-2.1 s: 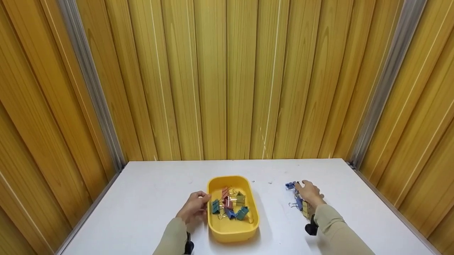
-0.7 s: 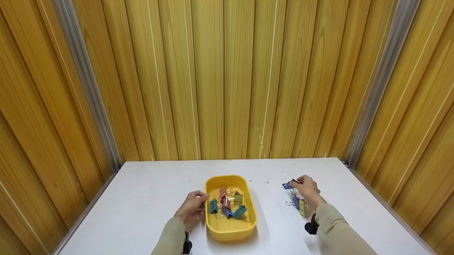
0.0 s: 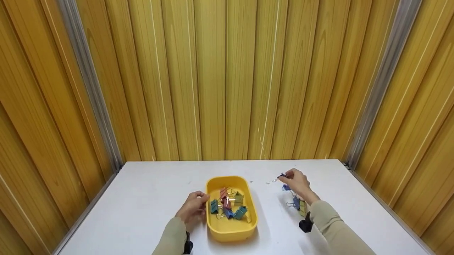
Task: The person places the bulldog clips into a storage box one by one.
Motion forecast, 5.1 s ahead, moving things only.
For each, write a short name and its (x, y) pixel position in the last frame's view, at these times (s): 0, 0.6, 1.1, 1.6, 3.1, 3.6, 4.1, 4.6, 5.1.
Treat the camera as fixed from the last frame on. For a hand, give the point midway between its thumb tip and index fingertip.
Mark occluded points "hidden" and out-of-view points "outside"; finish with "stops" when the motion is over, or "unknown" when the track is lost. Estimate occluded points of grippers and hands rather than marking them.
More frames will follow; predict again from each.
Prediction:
blue bulldog clip: (282, 176) (269, 175) (256, 175) (243, 178) (226, 194) stops
blue bulldog clip: (286, 188) (286, 188) (286, 188) (286, 188) hidden hidden (287, 185) (280, 176) (269, 174)
right hand: (286, 179) (272, 177) (259, 177) (245, 181) (291, 191) (294, 196) (290, 187) (282, 178) (270, 176)

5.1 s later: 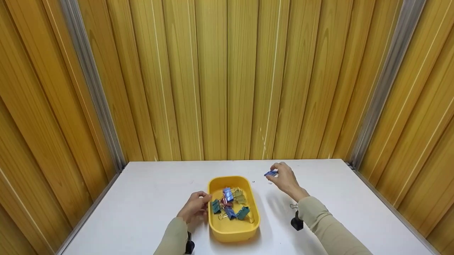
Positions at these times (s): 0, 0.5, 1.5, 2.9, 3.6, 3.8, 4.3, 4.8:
blue bulldog clip: (271, 174) (256, 179) (236, 203) stops
yellow bulldog clip: (306, 209) (306, 209) (306, 209) (308, 208) (300, 207) (300, 207) (297, 208) (296, 208)
right hand: (272, 176) (257, 181) (291, 192) (315, 207) (305, 210) (305, 210) (302, 210) (300, 213)

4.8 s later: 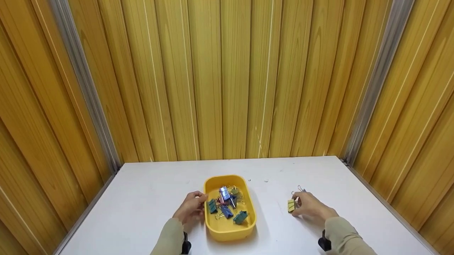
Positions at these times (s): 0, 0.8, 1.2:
yellow bulldog clip: (292, 205) (274, 189) (259, 186)
right hand: (296, 210) (278, 194) (264, 191)

